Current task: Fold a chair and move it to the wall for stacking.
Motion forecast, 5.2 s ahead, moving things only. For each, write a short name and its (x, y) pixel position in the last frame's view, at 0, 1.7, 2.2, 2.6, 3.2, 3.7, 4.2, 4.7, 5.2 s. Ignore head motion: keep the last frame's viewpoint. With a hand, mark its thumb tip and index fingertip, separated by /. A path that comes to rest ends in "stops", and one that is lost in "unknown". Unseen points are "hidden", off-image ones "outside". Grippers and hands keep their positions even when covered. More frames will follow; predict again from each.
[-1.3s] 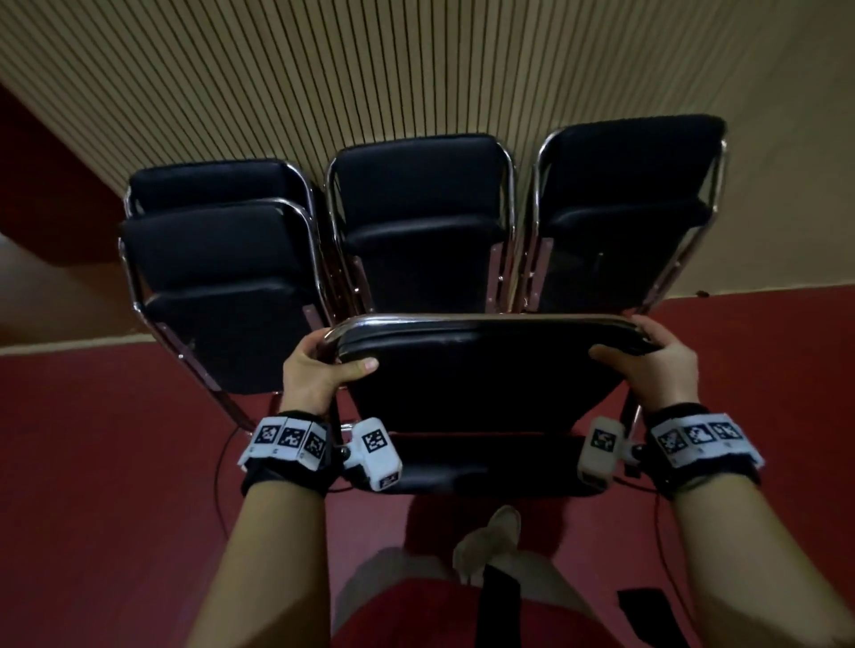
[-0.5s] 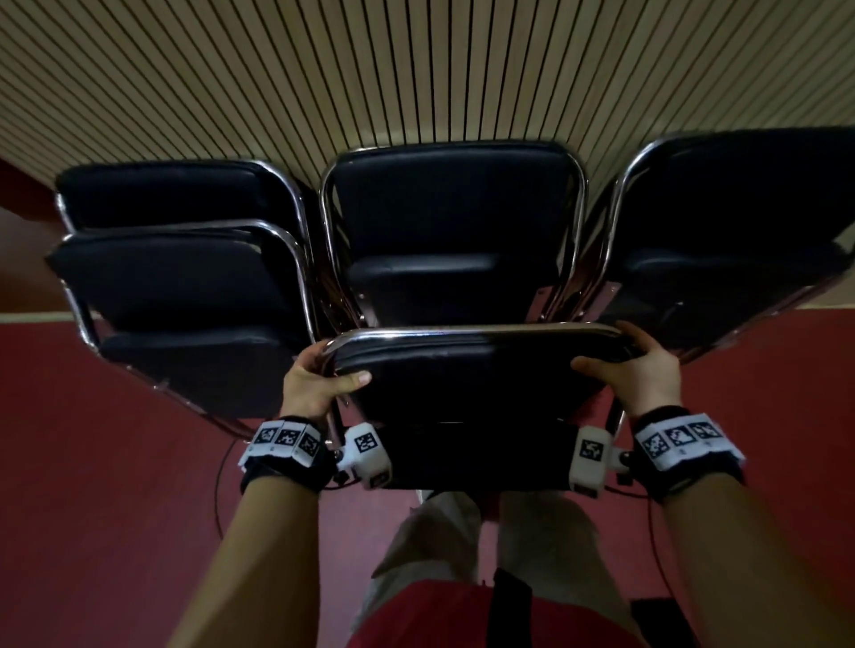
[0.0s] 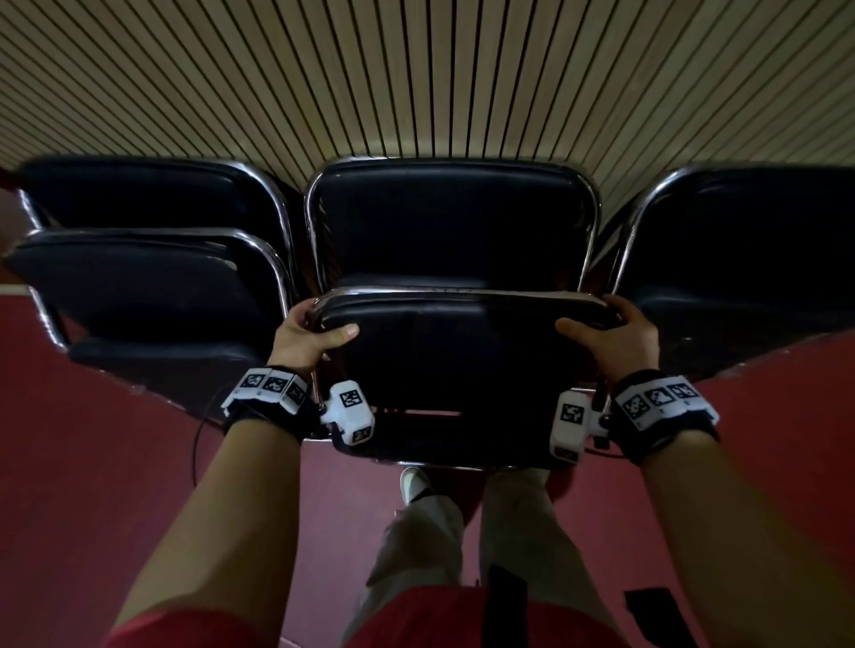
black folding chair with chrome frame: (461, 374) (429, 343) (441, 317) (439, 316) (416, 367) (428, 448) hidden hidden hidden
left hand: (359, 330)/(333, 305) (447, 388)/(442, 402) (443, 344)/(433, 360) (446, 340)/(438, 354) (434, 339)/(433, 352) outside unknown
right hand: (561, 322)/(599, 300) (499, 282)/(478, 248) (500, 265)/(479, 228) (503, 264)/(480, 225) (514, 291)/(538, 258) outside unknown

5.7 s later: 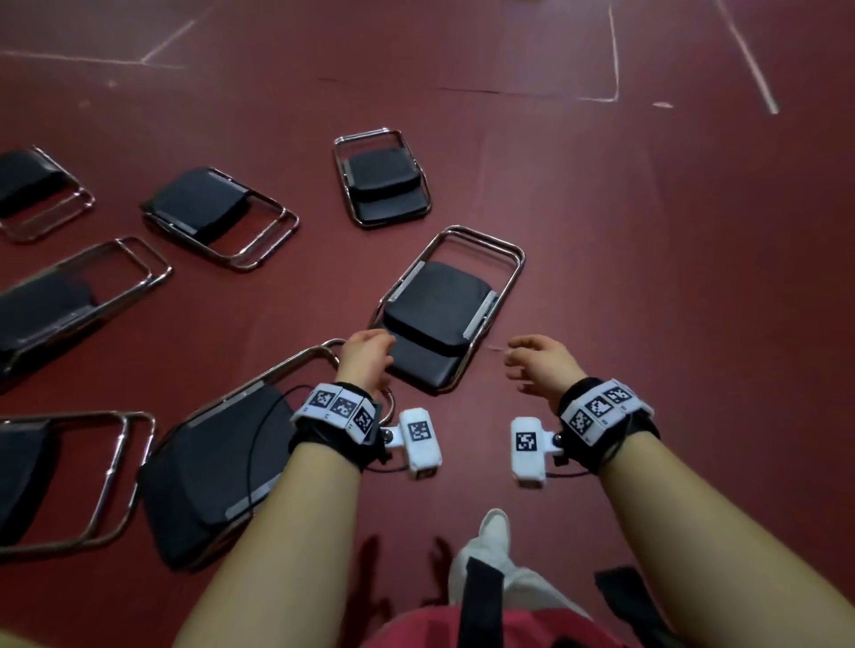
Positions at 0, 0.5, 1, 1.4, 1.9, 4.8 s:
left hand: (390, 338)/(391, 331) (399, 290)/(401, 287) (408, 289)/(410, 287) (413, 335)/(412, 331) (415, 366)/(417, 360) (398, 357)/(401, 351)
right hand: (506, 358)/(505, 346) (488, 302)/(486, 295) (465, 307)/(464, 300) (463, 343)/(461, 337) (448, 370)/(447, 364) (455, 348)/(449, 357)

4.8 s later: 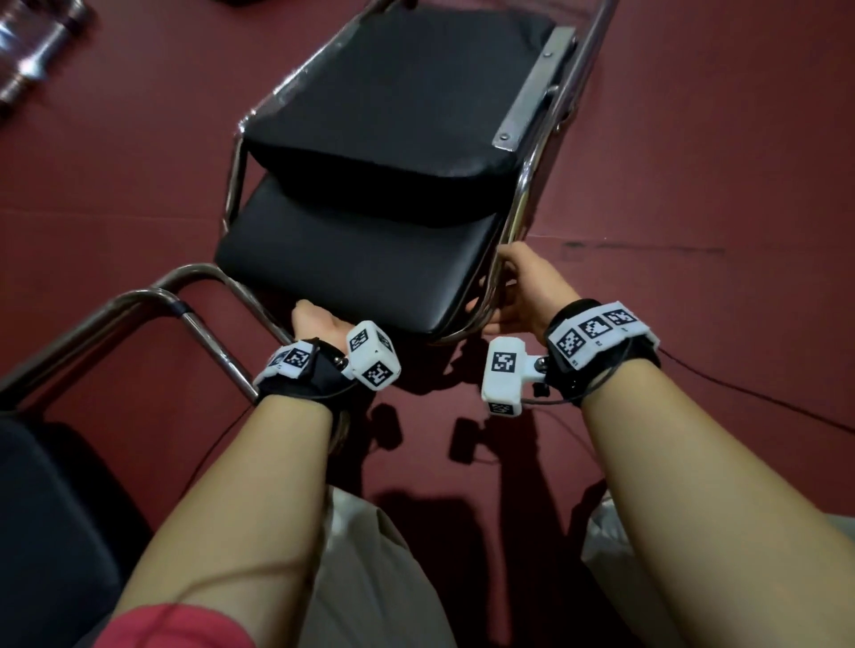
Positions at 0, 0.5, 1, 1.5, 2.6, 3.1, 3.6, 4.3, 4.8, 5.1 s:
black folding chair with chrome frame: (401, 147) (401, 146) (411, 170) (430, 181) outside outside outside outside outside outside
left hand: (327, 301)/(334, 283) (291, 275)/(343, 259) (325, 302)/(365, 292) (305, 326)/(390, 313) unknown
right hand: (495, 254)/(480, 282) (482, 243)/(495, 270) (535, 260)/(539, 268) (683, 258)/(708, 265) unknown

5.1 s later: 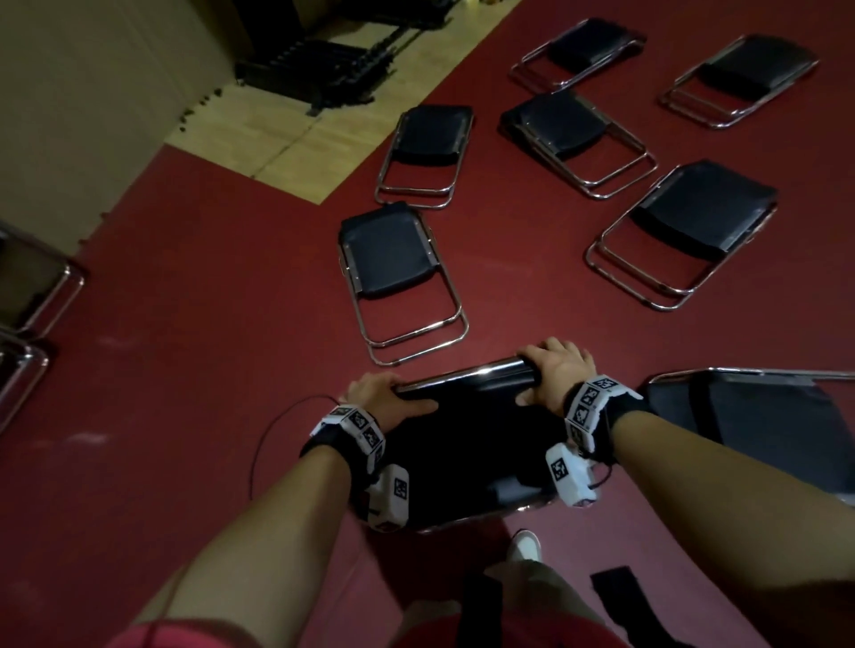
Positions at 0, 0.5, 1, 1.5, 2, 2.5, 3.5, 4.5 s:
black folding chair with chrome frame: (470, 448) (458, 473) (465, 455) (458, 406) (377, 401) (204, 431) outside outside
left hand: (442, 402)/(414, 394) (383, 452)/(348, 429) (380, 432)/(355, 427) (372, 386)/(354, 391) (293, 387)/(282, 392) (116, 453)/(107, 462) outside outside
right hand: (517, 398)/(516, 352) (530, 426)/(543, 369) (539, 381)/(573, 347) (523, 342)/(548, 322) (428, 322)/(464, 298) (219, 347)/(272, 315) outside outside

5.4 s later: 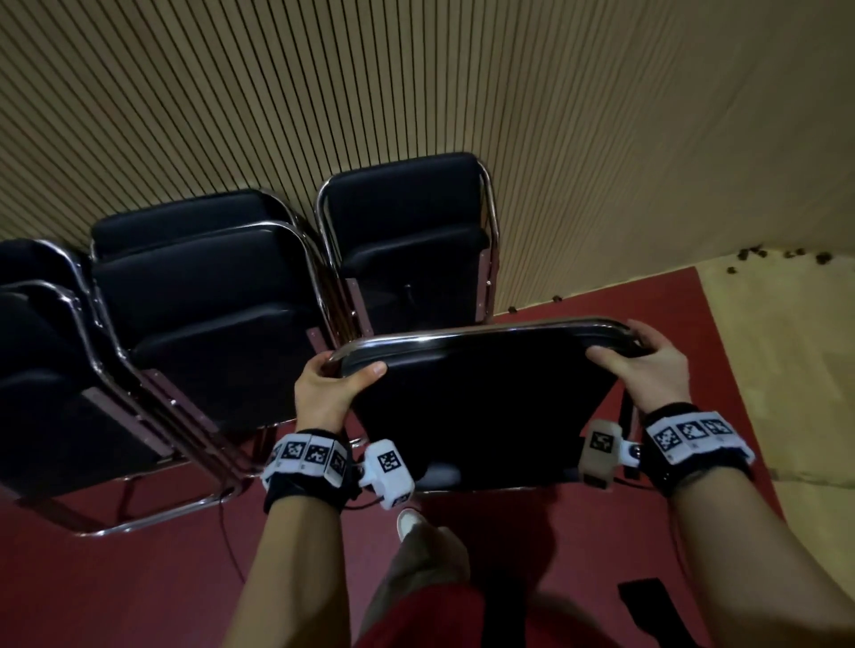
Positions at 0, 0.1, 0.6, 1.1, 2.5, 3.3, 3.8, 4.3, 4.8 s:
black folding chair with chrome frame: (488, 408) (484, 390) (465, 348) (458, 342) (436, 313) (426, 304) (424, 304) (438, 321) (438, 321)
left hand: (380, 366)/(343, 354) (381, 339)/(347, 328) (378, 285)/(346, 281) (375, 276)/(344, 280) (368, 242)/(347, 253) (404, 280)/(401, 278) (406, 274)/(402, 278) (412, 155)/(415, 152) (515, 90)/(519, 78)
right hand: (589, 350)/(624, 323) (579, 324)/(612, 301) (529, 260)/(551, 244) (507, 245)/(523, 236) (473, 194)/(500, 207) (448, 219)/(443, 191) (455, 219)/(447, 191) (481, 141)/(492, 121) (608, 147)/(643, 128)

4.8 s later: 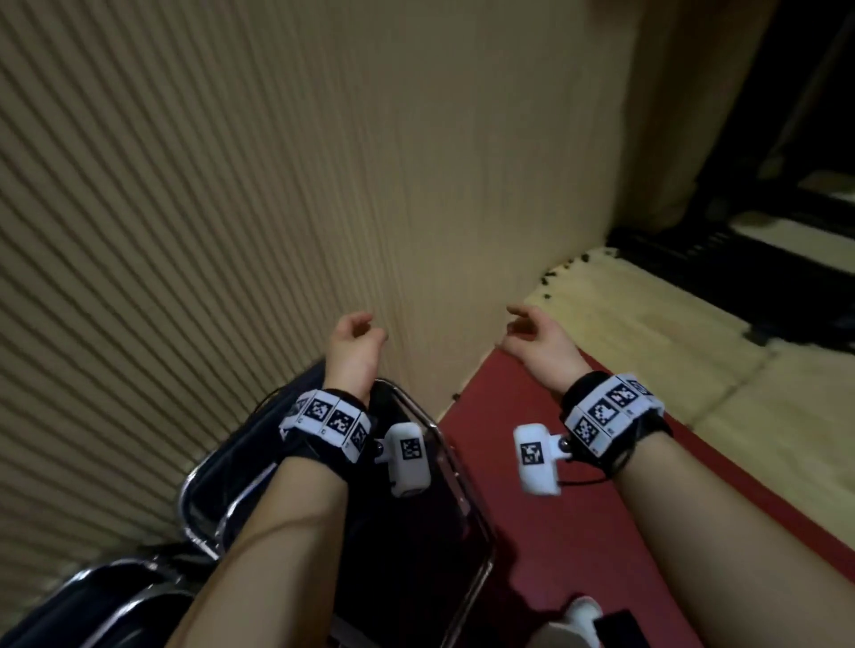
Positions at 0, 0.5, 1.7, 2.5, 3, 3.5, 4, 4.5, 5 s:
left hand: (379, 330)/(372, 314) (804, 400)/(796, 374) outside outside outside outside outside outside outside
right hand: (495, 340)/(505, 307) outside unknown

